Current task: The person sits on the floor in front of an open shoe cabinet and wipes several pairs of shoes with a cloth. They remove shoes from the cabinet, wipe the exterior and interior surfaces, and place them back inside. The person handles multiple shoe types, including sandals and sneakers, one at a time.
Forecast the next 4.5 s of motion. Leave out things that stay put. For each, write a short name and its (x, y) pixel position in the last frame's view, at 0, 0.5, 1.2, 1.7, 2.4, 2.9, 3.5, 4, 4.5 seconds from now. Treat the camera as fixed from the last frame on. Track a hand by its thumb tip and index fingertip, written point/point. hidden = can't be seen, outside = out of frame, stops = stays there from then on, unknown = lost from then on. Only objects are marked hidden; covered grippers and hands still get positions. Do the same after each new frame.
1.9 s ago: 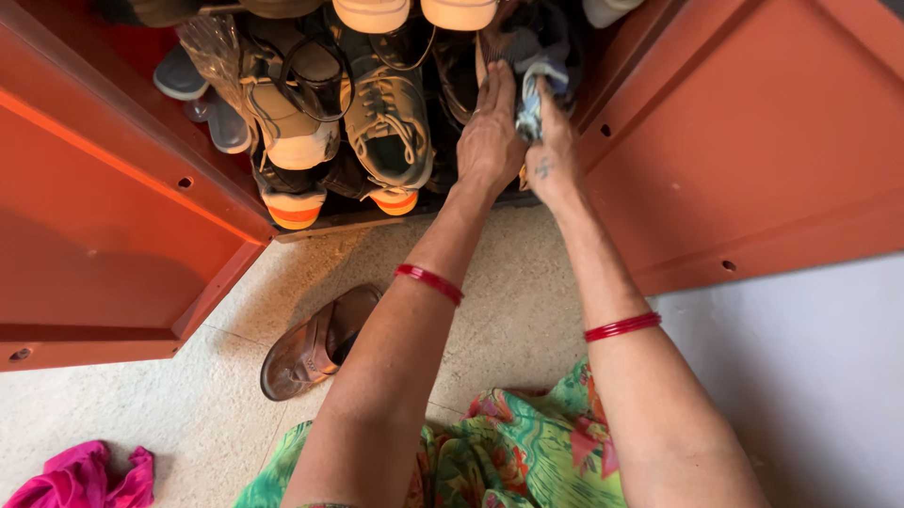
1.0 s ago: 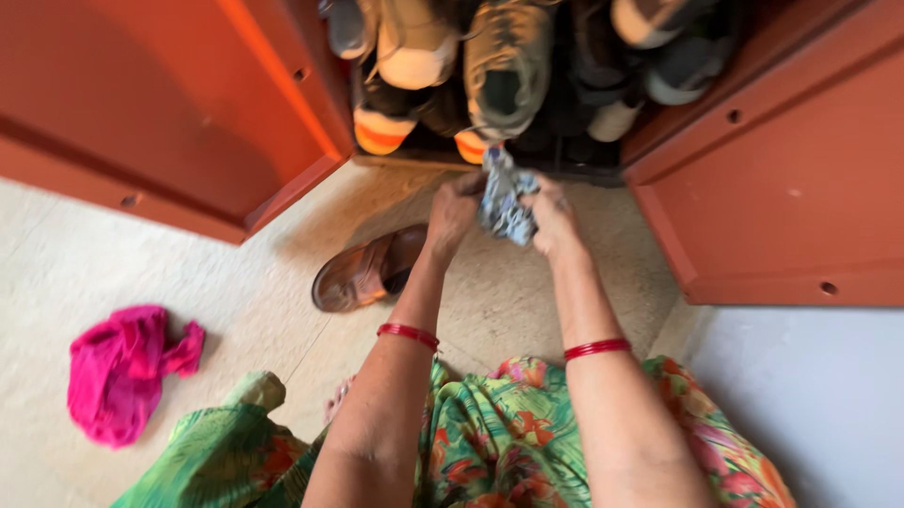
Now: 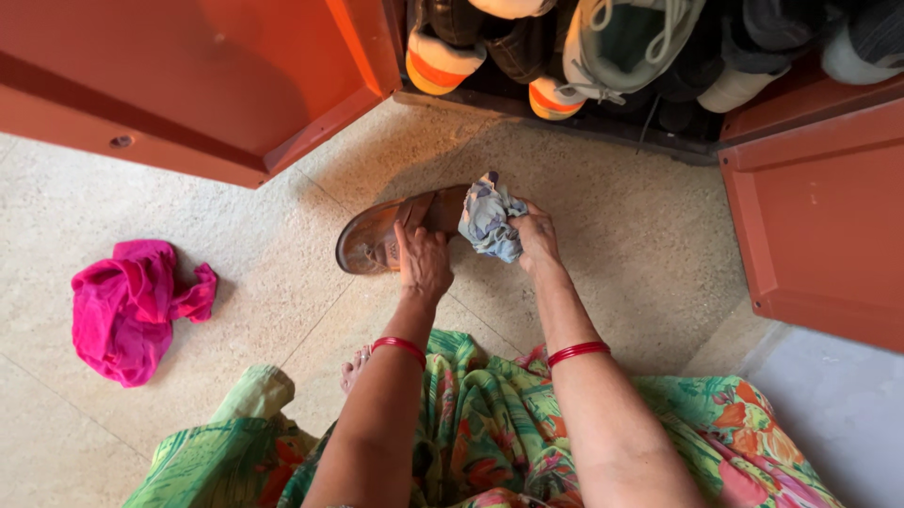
blue and white patterned cloth: (490, 220) (500, 204) (817, 143) (621, 152) (784, 66) outside (852, 82) (871, 92) (878, 101)
brown leather sandal: (404, 230) (442, 233) (554, 217) (641, 173) (633, 181) (676, 169) (664, 164) (679, 157) (674, 158)
left hand: (439, 258)/(437, 244) (448, 229)/(435, 211) (582, 148)/(575, 128) (522, 120)/(558, 122) (573, 142)/(587, 138) (588, 145)/(601, 141) (581, 134)/(598, 135) (583, 136)/(596, 133) (660, 188)/(631, 143)
right hand: (508, 216)/(502, 196) (523, 204)/(515, 182) (890, 167)/(889, 125) (662, 161)/(625, 147) (714, 161)/(702, 70) outside (795, 144)/(840, 73) (825, 141)/outside (813, 118)/(902, 73)

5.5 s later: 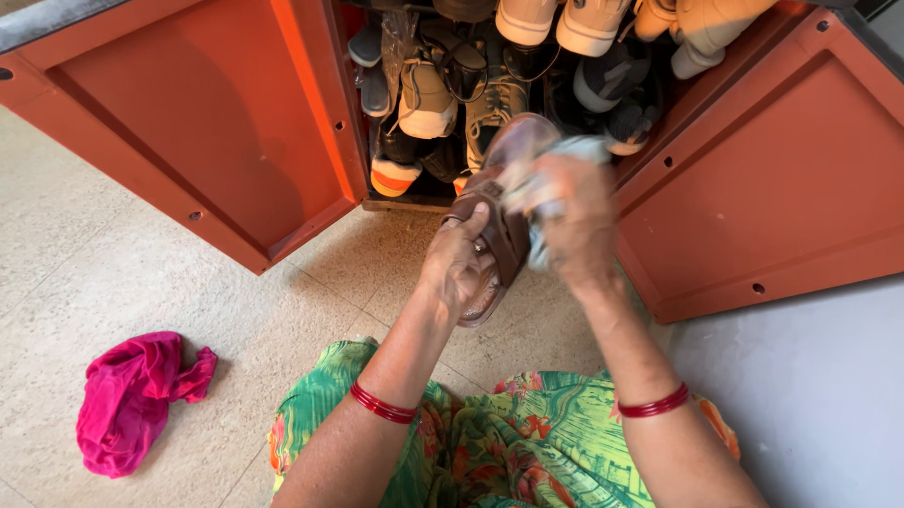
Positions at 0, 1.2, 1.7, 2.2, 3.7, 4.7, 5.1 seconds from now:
blue and white patterned cloth: (554, 183) (613, 146) (515, 185) (502, 194) (559, 177) (536, 224) (516, 181)
brown leather sandal: (497, 219) (482, 226) (488, 237) (484, 194) (490, 212) (480, 209) (480, 229)
left hand: (480, 203)/(486, 196) (477, 205)/(487, 200) (473, 196)/(493, 201) (441, 180)/(468, 180) (462, 192)/(483, 189) (458, 189)/(477, 187) (459, 185)/(482, 197)
right hand: (531, 189)/(539, 168) (633, 162)/(630, 129) (501, 228)/(507, 179) (487, 215)/(488, 209) (557, 185)/(562, 161) (522, 228)/(518, 222) (520, 202)/(513, 178)

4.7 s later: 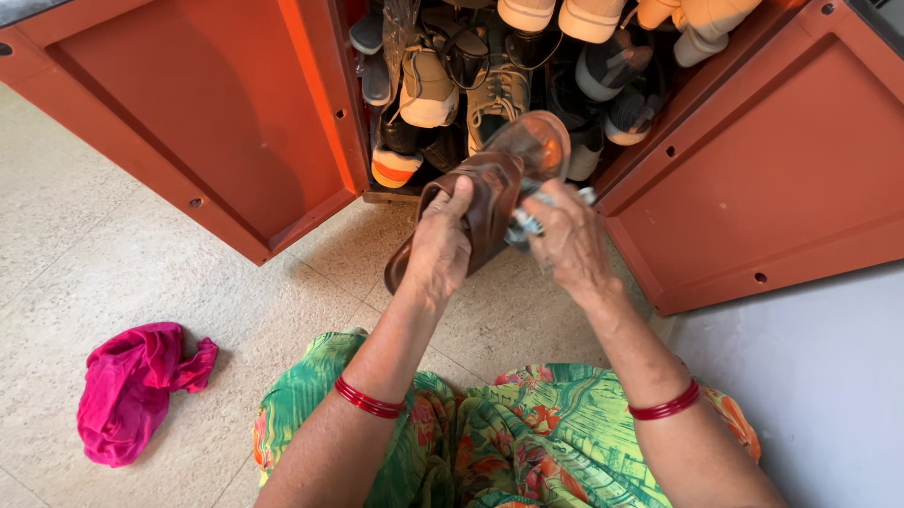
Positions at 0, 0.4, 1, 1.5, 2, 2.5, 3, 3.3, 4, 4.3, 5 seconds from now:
blue and white patterned cloth: (540, 216) (520, 171) (534, 170) (608, 159) (620, 149) (584, 152) (571, 163) (546, 176) (520, 189) (511, 175) (510, 180)
brown leather sandal: (483, 200) (484, 220) (486, 218) (504, 213) (491, 207) (490, 210) (476, 193) (468, 176) (466, 175) (482, 204) (480, 166)
left hand: (462, 179)/(480, 178) (462, 176)/(485, 188) (459, 171)/(486, 175) (507, 205)/(517, 191) (493, 196)/(504, 186) (495, 194)/(507, 182) (463, 174)/(472, 162) (446, 165)/(455, 153) (415, 155)/(452, 154) (449, 167)/(488, 172) (426, 162)/(462, 156)
right hand: (525, 220)/(521, 214) (523, 193)/(517, 168) (528, 201)/(508, 178) (608, 161)/(610, 134) (605, 164)/(588, 154) (575, 186)/(551, 157) (570, 196)/(560, 156) (557, 179)/(539, 167) (531, 206)/(511, 187) (502, 205)/(483, 181) (477, 248)/(501, 170)

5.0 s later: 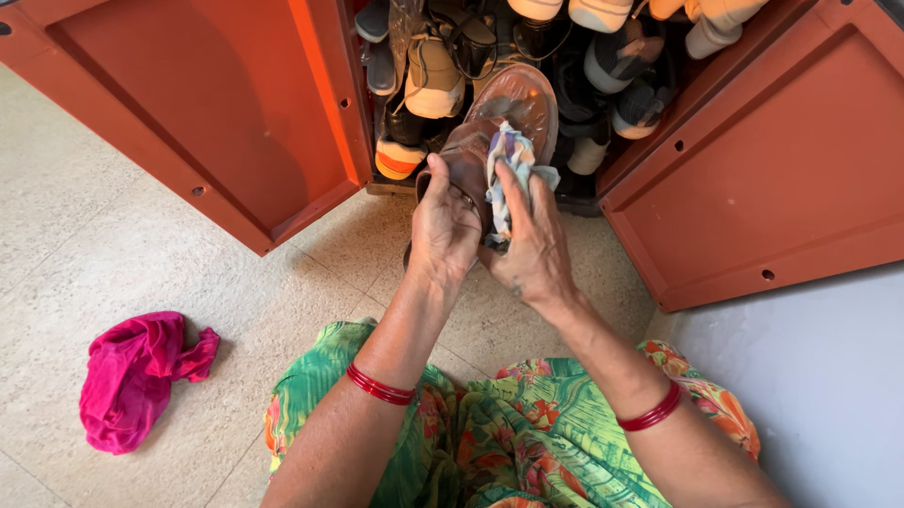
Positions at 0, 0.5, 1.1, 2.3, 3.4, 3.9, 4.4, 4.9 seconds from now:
blue and white patterned cloth: (514, 172) (553, 152) (536, 180) (600, 147) (536, 155) (591, 156) (532, 195) (518, 191)
brown leather sandal: (483, 158) (515, 183) (517, 235) (474, 184) (480, 181) (470, 182) (464, 196) (470, 201)
left hand: (429, 154)/(466, 148) (503, 177)/(526, 180) (512, 246)/(490, 141) (464, 193)/(456, 143) (498, 221)/(462, 107) (493, 222)/(453, 108) (500, 230)/(485, 114) (502, 233)/(486, 121)
right hand: (479, 242)/(505, 162) (550, 174)/(554, 160) (520, 195)/(525, 197) (600, 165)/(602, 147) (542, 206)/(517, 159) (597, 177)/(591, 139) (559, 223)/(525, 187) (540, 229)/(515, 177)

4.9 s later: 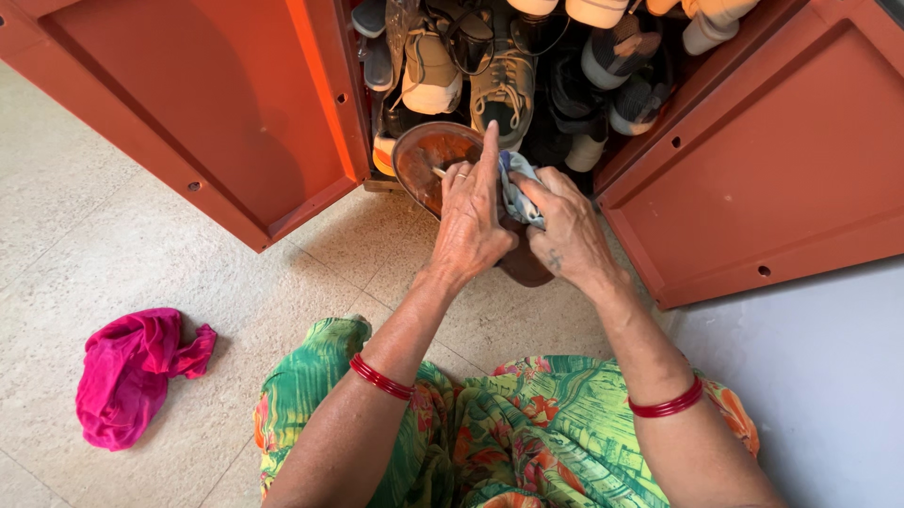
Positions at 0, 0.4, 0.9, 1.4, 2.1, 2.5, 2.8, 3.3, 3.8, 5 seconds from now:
blue and white patterned cloth: (520, 189) (547, 197) (518, 168) (546, 155) (553, 148) (538, 167) (528, 170) (550, 172) (543, 172) (575, 176)
brown leather sandal: (472, 198) (462, 183) (466, 167) (475, 173) (478, 175) (467, 178) (466, 175) (466, 174) (477, 174) (543, 205)
left hand: (503, 231)/(489, 118) (488, 214)/(442, 95) (497, 215)/(460, 100) (502, 227)/(483, 109) (493, 222)/(467, 104) (479, 206)/(424, 98) (480, 200)/(420, 100) (458, 191)/(388, 110) (465, 196)/(408, 123) (552, 211)/(526, 198)
right hand: (541, 227)/(517, 174) (574, 219)/(541, 188) (532, 227)/(510, 165) (556, 178)/(547, 142) (564, 181)/(560, 139) (551, 204)/(531, 170) (547, 199)/(536, 174) (543, 210)/(537, 180) (539, 197)/(526, 171) (544, 188)/(551, 187)

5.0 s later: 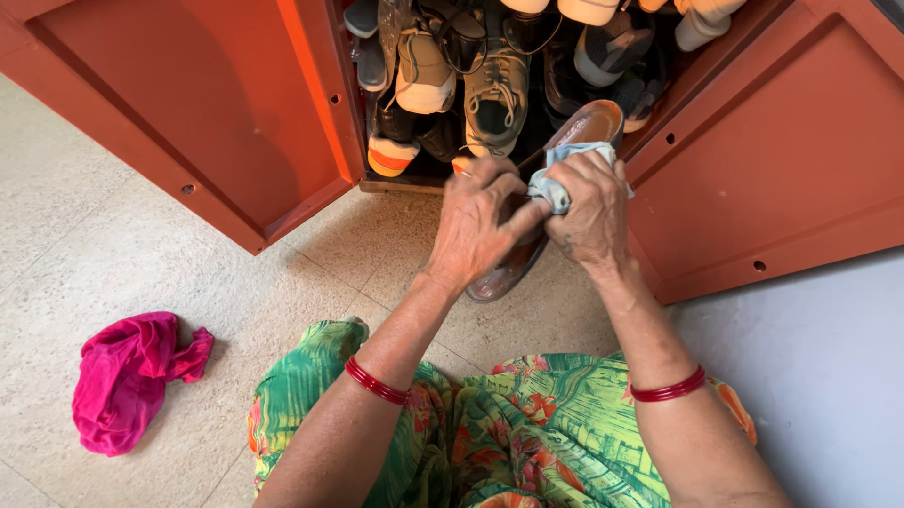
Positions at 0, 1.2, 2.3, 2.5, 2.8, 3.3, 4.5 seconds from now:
blue and white patterned cloth: (572, 175) (524, 158) (492, 176) (482, 179) (537, 151) (476, 194) (555, 172)
brown leather sandal: (540, 205) (504, 207) (482, 180) (475, 179) (508, 229) (431, 167) (486, 215)
left hand: (549, 211)/(523, 197) (516, 223)/(510, 191) (465, 182)/(472, 163) (458, 177)/(468, 159) (525, 232)/(525, 199) (426, 184)/(429, 165) (497, 198)/(489, 200)
right hand: (541, 187)/(548, 186) (531, 177)/(531, 138) (508, 213)/(505, 178) (497, 212)/(495, 176) (547, 170)/(550, 140) (469, 238)/(470, 202) (547, 187)/(558, 169)

